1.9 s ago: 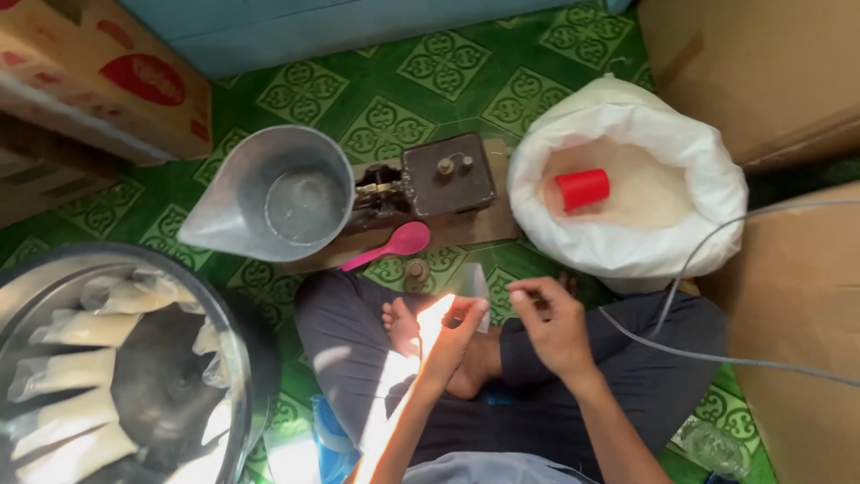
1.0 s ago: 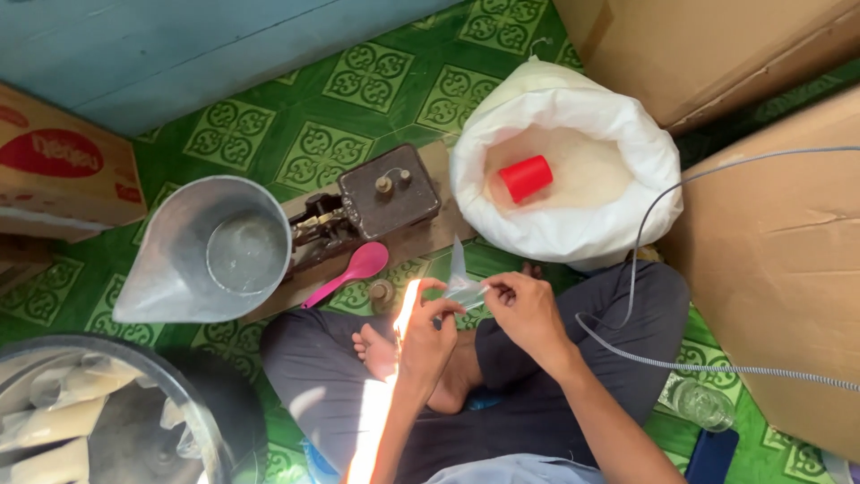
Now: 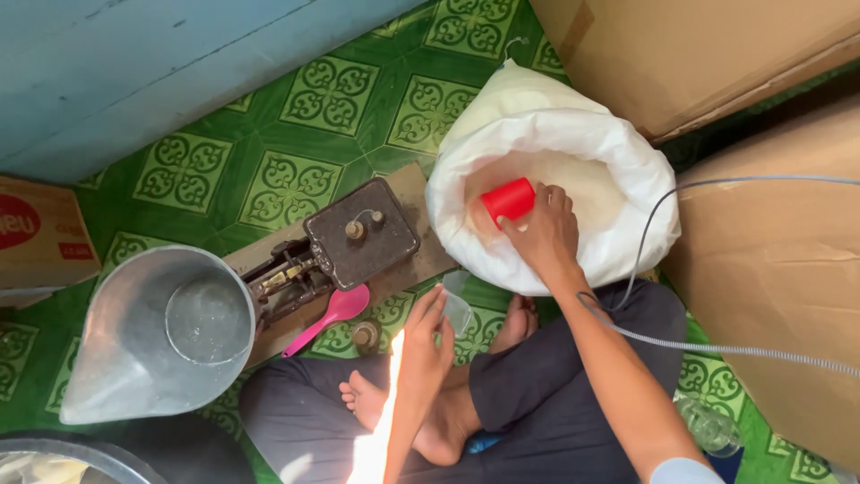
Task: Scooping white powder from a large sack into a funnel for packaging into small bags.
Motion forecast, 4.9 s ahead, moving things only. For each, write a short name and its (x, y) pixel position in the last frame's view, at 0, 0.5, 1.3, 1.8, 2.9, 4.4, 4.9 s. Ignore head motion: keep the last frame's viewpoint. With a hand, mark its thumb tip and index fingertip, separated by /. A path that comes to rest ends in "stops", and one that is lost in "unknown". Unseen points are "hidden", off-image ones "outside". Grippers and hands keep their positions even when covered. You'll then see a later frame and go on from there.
red plastic cup: (509, 200) (496, 196) (545, 189) (519, 206) (521, 193) (527, 195) (492, 215)
small clear plastic bag: (456, 307) (464, 286) (475, 225) (477, 230) (451, 255) (476, 228) (461, 239)
left hand: (447, 324)/(447, 295) (452, 297)/(451, 277) (482, 246)/(469, 212) (486, 238)/(470, 208) (458, 272)/(443, 240) (483, 242)/(469, 208) (476, 244)/(467, 213)
right hand: (504, 221)/(536, 188) (491, 221)/(513, 179) (541, 216)/(574, 176) (507, 253)/(552, 178) (511, 229)/(553, 177) (514, 240)/(564, 169) (490, 259)/(526, 186)

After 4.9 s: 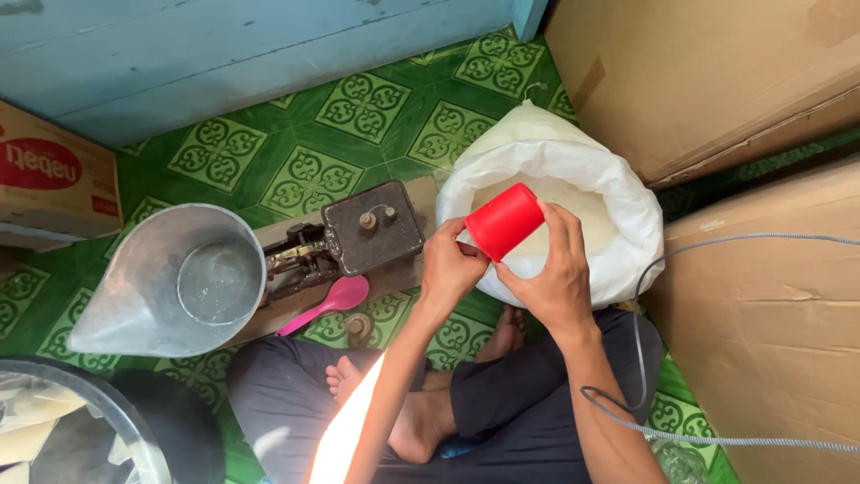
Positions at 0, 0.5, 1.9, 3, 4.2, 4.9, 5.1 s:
red plastic cup: (504, 222) (534, 207) (560, 206) (534, 209) (550, 213) (522, 220) (508, 222)
small clear plastic bag: (470, 246) (462, 255) (484, 235) (468, 243) (480, 231) (480, 241) (470, 245)
left hand: (483, 252)/(479, 223) (465, 271)/(458, 239) (488, 252)/(479, 219) (471, 262)/(462, 228) (481, 254)/(472, 217) (485, 253)/(477, 219) (486, 252)/(480, 219)
right hand: (495, 264)/(537, 200) (517, 237)/(566, 200) (541, 242)/(591, 197) (519, 244)/(569, 200) (539, 240)/(575, 208) (505, 264)/(561, 201) (501, 266)/(547, 202)

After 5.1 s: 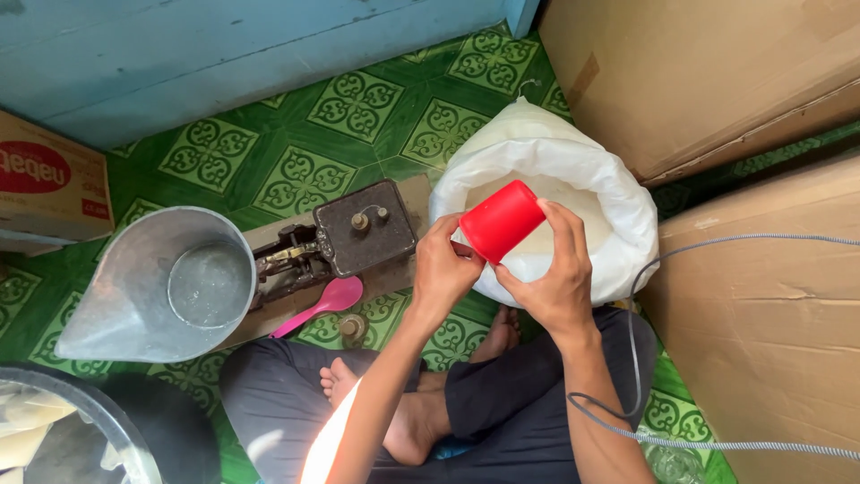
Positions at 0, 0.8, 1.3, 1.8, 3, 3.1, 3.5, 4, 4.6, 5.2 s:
red plastic cup: (501, 221) (533, 204) (496, 225) (543, 213) (536, 201) (543, 197) (503, 214) (534, 215) (509, 212) (528, 203)
small clear plastic bag: (464, 243) (457, 249) (453, 263) (474, 234) (475, 229) (468, 233) (461, 248) (466, 238) (472, 236) (473, 227)
left hand: (479, 251)/(474, 217) (459, 270)/(448, 233) (452, 280)/(442, 246) (475, 256)/(467, 220) (473, 255)/(464, 222) (469, 258)/(460, 225) (461, 267)/(451, 233) (469, 260)/(458, 225) (479, 248)/(470, 215) (477, 242)/(468, 211)
right hand: (494, 265)/(540, 200) (517, 230)/(565, 198) (483, 254)/(513, 222) (533, 242)/(573, 208) (520, 252)/(554, 199) (526, 246)/(558, 196) (495, 242)/(523, 203) (524, 241)/(561, 212) (494, 255)/(547, 191) (509, 242)/(565, 192)

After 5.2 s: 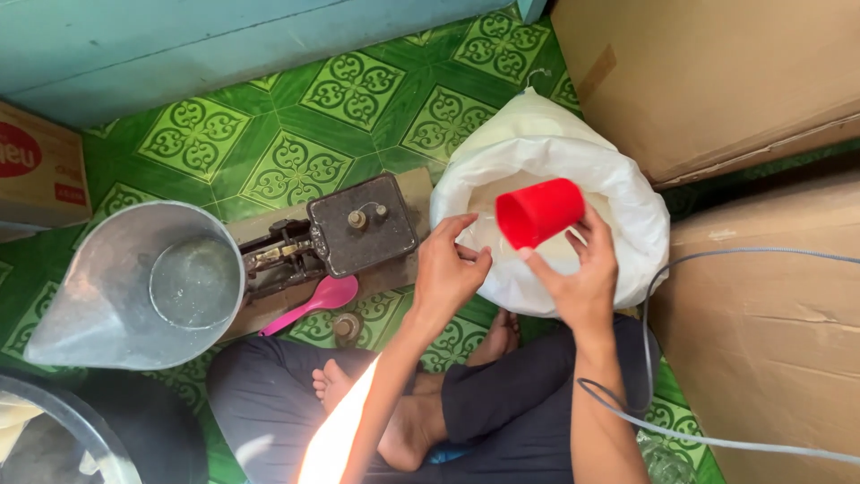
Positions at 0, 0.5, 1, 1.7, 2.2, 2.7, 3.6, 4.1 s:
red plastic cup: (539, 212) (517, 226) stops
small clear plastic bag: (480, 237) (455, 276) (429, 324) (359, 391) (341, 397) (305, 425) (200, 315) (214, 290)
left hand: (484, 254)/(474, 219) (453, 303)/(448, 258) (423, 359)/(420, 321) (323, 416)/(307, 400) (301, 463)/(301, 424) outside (128, 380)/(134, 339) (176, 330)/(170, 295)
right hand: (517, 255)/(580, 204) (502, 251)/(537, 212) (423, 339)/(426, 309) (361, 425)/(362, 424) (328, 446)/(335, 416) (300, 446)/(304, 424) (141, 337)/(150, 310) (201, 283)/(190, 273)

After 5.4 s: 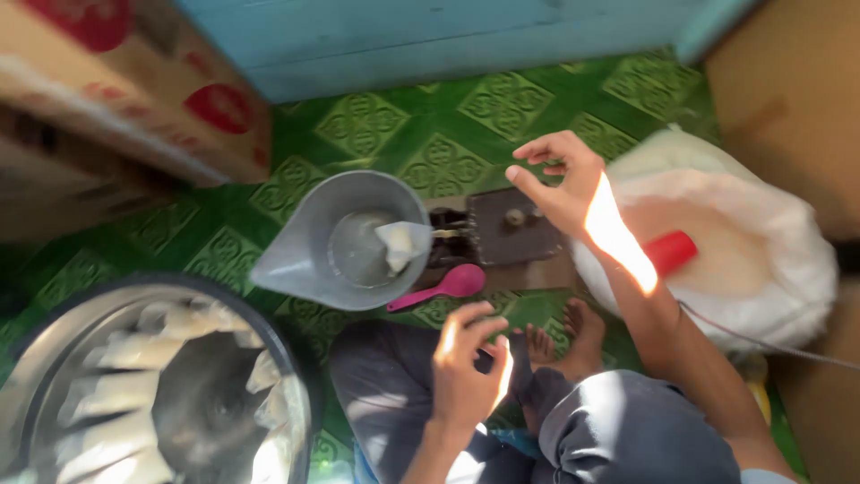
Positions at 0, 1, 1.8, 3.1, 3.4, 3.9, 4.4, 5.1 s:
red plastic cup: (669, 253) (685, 246) (718, 237) (459, 183) (423, 212) (410, 215) (413, 209) (604, 177)
left hand: (491, 340)/(491, 318) (581, 397)/(574, 360) (577, 396)/(570, 360) (530, 375)/(533, 361) (438, 327)/(420, 302) (372, 265)/(368, 228) (373, 266)/(368, 228) (546, 353)/(544, 335)
right hand: (516, 174)/(522, 160) (666, 260)/(701, 241) (722, 259)/(736, 236) (478, 219)/(486, 155) (442, 254)/(441, 179) (431, 259)/(430, 176) (425, 251)/(434, 173) (611, 210)/(635, 166)

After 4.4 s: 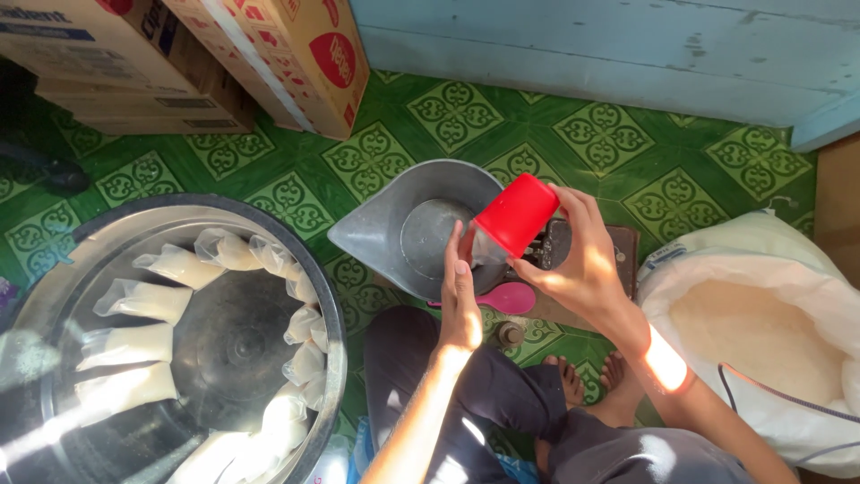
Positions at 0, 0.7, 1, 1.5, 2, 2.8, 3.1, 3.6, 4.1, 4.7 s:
red plastic cup: (516, 215) (712, 239) (832, 337) (764, 308) (778, 331) (760, 256) (628, 212) (542, 225) (508, 219) (523, 220)
left hand: (460, 261)/(458, 219) (599, 399)/(603, 380) (618, 470)/(633, 430) (621, 469)/(629, 427) (617, 469)/(626, 427) (613, 459)/(614, 417) (593, 450)/(593, 414) (575, 444)/(581, 409) stops
right hand: (512, 261)/(550, 185) (712, 275)/(750, 236) (809, 351)/outside (742, 332)/(801, 303) (774, 357)/(806, 340) (763, 294)/(782, 258) (638, 259)/(661, 198) (542, 271)/(574, 204) (513, 266)/(538, 193) (521, 265)/(553, 200)

